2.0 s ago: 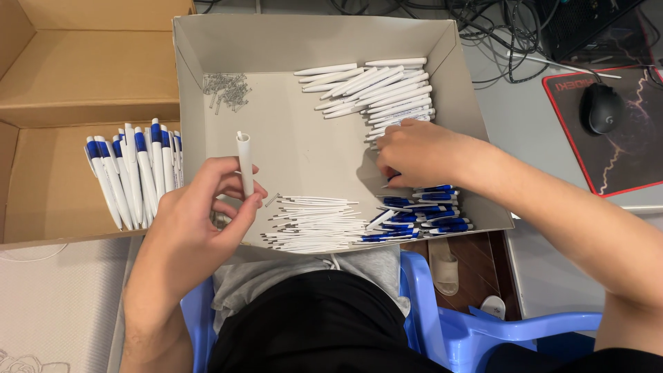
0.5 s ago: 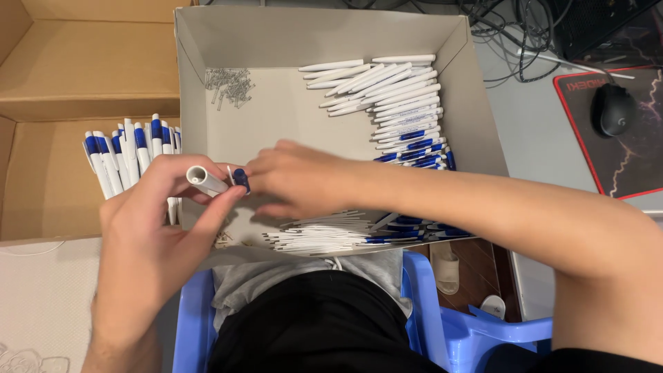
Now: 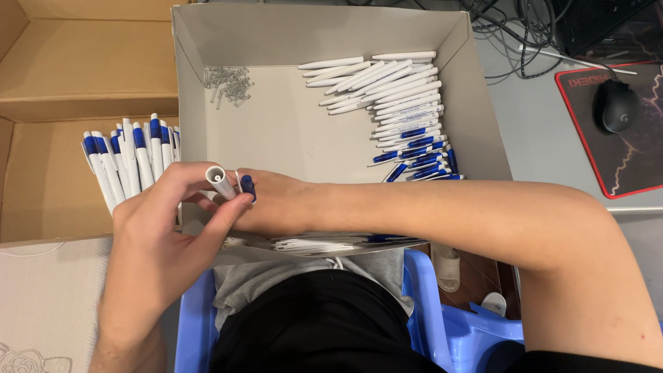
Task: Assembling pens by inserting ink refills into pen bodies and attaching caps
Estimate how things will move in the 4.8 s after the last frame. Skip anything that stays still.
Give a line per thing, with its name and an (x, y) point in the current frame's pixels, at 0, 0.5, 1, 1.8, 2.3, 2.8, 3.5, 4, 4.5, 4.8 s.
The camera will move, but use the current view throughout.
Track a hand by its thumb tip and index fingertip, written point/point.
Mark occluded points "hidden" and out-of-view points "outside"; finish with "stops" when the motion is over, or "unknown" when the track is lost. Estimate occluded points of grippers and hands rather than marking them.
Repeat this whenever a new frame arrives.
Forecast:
white pen barrel: (222, 183) (203, 178) (319, 144) (337, 140) (332, 136) (314, 132) (322, 184) (324, 186) (326, 190) (326, 192)
blue pen cap with white clip: (247, 186) (235, 179) (325, 164) (341, 165) (337, 162) (390, 135) (384, 174) (378, 182) (379, 188) (375, 187)
small beige click insert: hidden hidden (366, 139) (344, 150) hidden hidden hidden hidden hidden hidden
left hand: (243, 196)/(224, 182) (231, 188)/(209, 178) (317, 176)/(306, 159) (337, 172)/(320, 152) (334, 168)/(319, 149) (309, 156)/(314, 140) (306, 197)/(309, 181) (311, 195)/(317, 182) (316, 198)/(320, 184) (319, 200)/(324, 189)
right hand: (201, 211)/(207, 222) (239, 207)/(234, 197) (374, 138)/(375, 136) (351, 150)/(348, 150) (341, 161)/(339, 151) (394, 143)/(385, 134) (377, 181)/(367, 169) (371, 189)/(362, 176) (367, 196)/(359, 181) (368, 191)/(369, 187)

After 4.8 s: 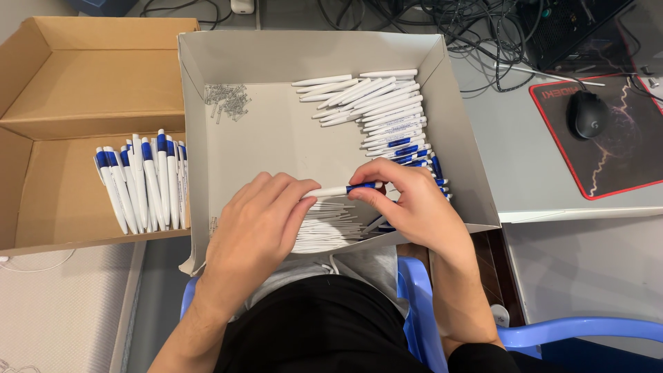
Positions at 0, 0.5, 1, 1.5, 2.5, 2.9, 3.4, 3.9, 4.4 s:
right hand: (355, 191)/(356, 188) (360, 187)/(350, 178) (356, 190)/(350, 161) (360, 181)/(348, 181) (360, 176)/(363, 205) (358, 187)/(353, 182) (355, 191)/(352, 185) stops

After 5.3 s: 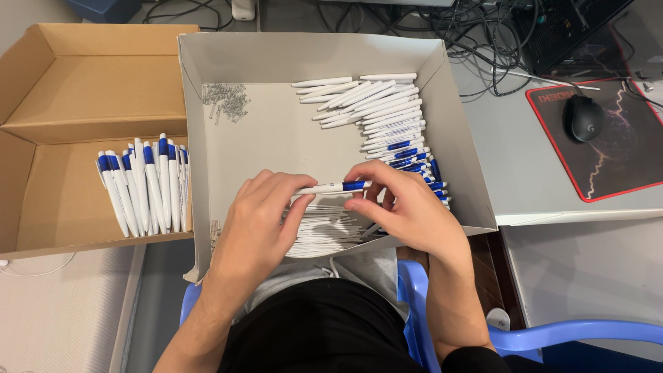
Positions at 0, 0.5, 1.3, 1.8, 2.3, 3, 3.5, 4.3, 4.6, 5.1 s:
white pen barrel: (313, 190) (323, 191) (198, 159) (147, 164) hidden hidden hidden hidden hidden hidden
blue pen cap with white clip: (354, 185) (357, 188) (219, 117) (155, 143) hidden hidden hidden hidden hidden hidden
thin white ink refill: hidden hidden hidden hidden hidden hidden hidden (310, 195) (329, 190) (362, 151)
left hand: (309, 198)/(313, 186) (310, 199)/(322, 186) (190, 179)/(202, 179) (142, 174)/(137, 183) (173, 185)/(153, 200) (260, 191)/(245, 196) (269, 207)/(261, 201) (260, 184)/(253, 176) (249, 190)/(247, 182) (269, 157)/(271, 155)
right hand: (348, 204)/(348, 186) (355, 192)/(351, 194) (357, 191)/(354, 195) (355, 195)/(353, 197) (356, 195)/(354, 198) (357, 205)/(359, 202) (332, 203)/(332, 202) (338, 197)/(336, 190) (355, 188)/(344, 185) (383, 150)/(371, 156)

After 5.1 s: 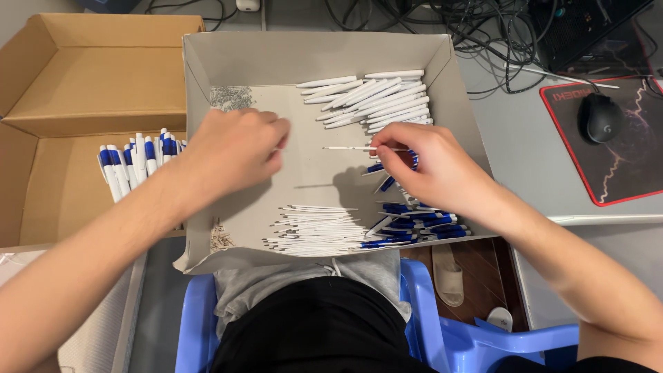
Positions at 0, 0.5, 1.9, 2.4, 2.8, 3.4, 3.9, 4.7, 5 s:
thin white ink refill: (363, 148) (361, 150) (349, 167) (343, 178) (344, 189) (351, 161) (355, 156) (362, 151) (361, 148)
small metal spring: hidden (317, 152) (318, 165) (326, 162) (332, 160) (341, 157) (348, 150) (356, 143) (354, 142)
white pen barrel: hidden hidden hidden hidden hidden hidden hidden (347, 67) (294, 138)
left hand: (268, 152)/(269, 149) (305, 148)/(310, 153) (317, 167)/(321, 163) (324, 175)/(322, 182) (327, 182)/(319, 193) (291, 170)/(293, 158) (325, 100)/(320, 92) (311, 82)/(311, 80) (259, 154)/(269, 141)
right hand: (384, 147)/(372, 154) (377, 150)/(367, 152) (363, 167)/(350, 166) (358, 177)/(352, 184) (355, 188)/(360, 203) (361, 165)/(358, 169) (364, 165)/(364, 168) (372, 161)/(372, 162) (373, 156)/(373, 162)

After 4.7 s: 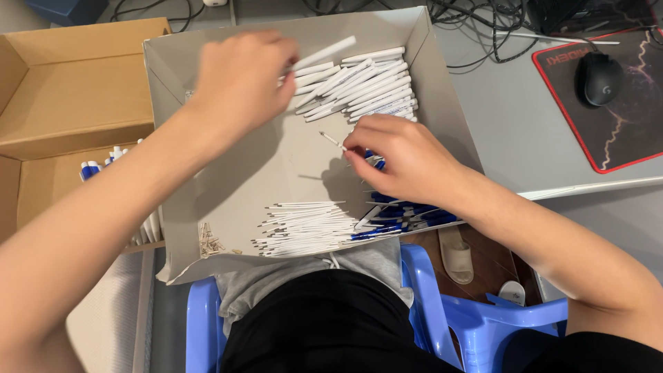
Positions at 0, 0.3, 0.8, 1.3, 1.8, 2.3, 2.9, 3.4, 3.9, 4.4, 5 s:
thin white ink refill: (339, 144) (335, 141) (335, 159) (330, 163) (335, 169) hidden hidden hidden hidden hidden hidden
small metal spring: (328, 138) (326, 136) (320, 159) hidden hidden hidden hidden hidden hidden hidden hidden
white pen barrel: (317, 56) (266, 138) (262, 169) (266, 174) (280, 184) (285, 203) (292, 213) (290, 203) (224, 178) (216, 176) (215, 178)
blue pen cap with white clip: hidden hidden hidden hidden hidden hidden hidden hidden (372, 171) (372, 171) (311, 182)
left hand: (280, 76)/(281, 74) (230, 159)/(241, 144) (225, 186)/(237, 173) (229, 190)/(241, 178) (244, 199)/(255, 189) (268, 215)/(271, 208) (287, 227)/(278, 225) (277, 223)/(274, 221) (225, 208)/(229, 198) (218, 204)/(226, 194) (218, 205)/(223, 197)
right hand: (350, 153)/(350, 155) (349, 148)/(350, 155) (344, 160)/(344, 164) (340, 166)/(341, 169) (326, 179)/(309, 164) (294, 212)/(270, 197) (297, 222)/(274, 204) (274, 248)/(237, 183) (344, 117)/(343, 115) (337, 117)/(341, 122) (364, 174)/(363, 165)

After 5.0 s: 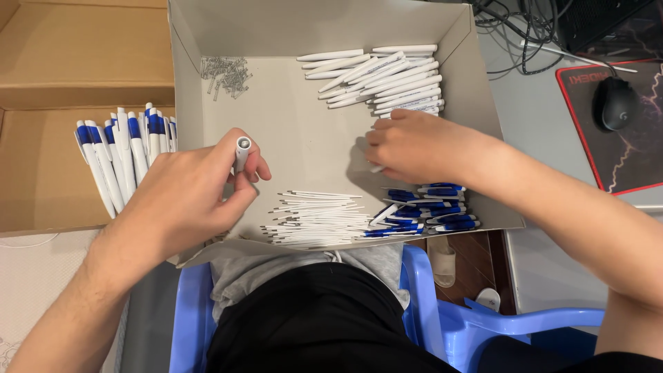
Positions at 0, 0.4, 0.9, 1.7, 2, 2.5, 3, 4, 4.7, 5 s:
white pen barrel: (241, 154) (248, 158) (193, 159) (183, 144) (252, 142) (308, 153) (317, 156) (304, 145) (328, 178) (327, 173)
blue pen cap with white clip: (345, 171) (281, 175) (238, 161) (223, 146) (284, 153) (334, 168) (336, 173) (397, 148) (376, 173) (375, 171)
small beige click insert: hidden hidden hidden (257, 205) (337, 155) (359, 162) hidden hidden hidden hidden
left hand: (242, 184)/(247, 176) (286, 191)/(251, 175) (250, 180)/(209, 178) (236, 164)/(198, 167) (291, 168)/(254, 168) (334, 183)/(300, 174) (335, 186)/(306, 175) (308, 156)/(300, 158) (317, 186)/(322, 172) (314, 182)/(320, 170)
right hand: (386, 170)/(386, 160) (282, 184)/(280, 176) (260, 221)/(236, 207) (273, 207)/(254, 209) (351, 149)/(330, 150) (368, 157)/(363, 158) (354, 169)/(353, 167) (403, 155)/(394, 143) (371, 177)/(353, 164) (371, 175)/(357, 166)

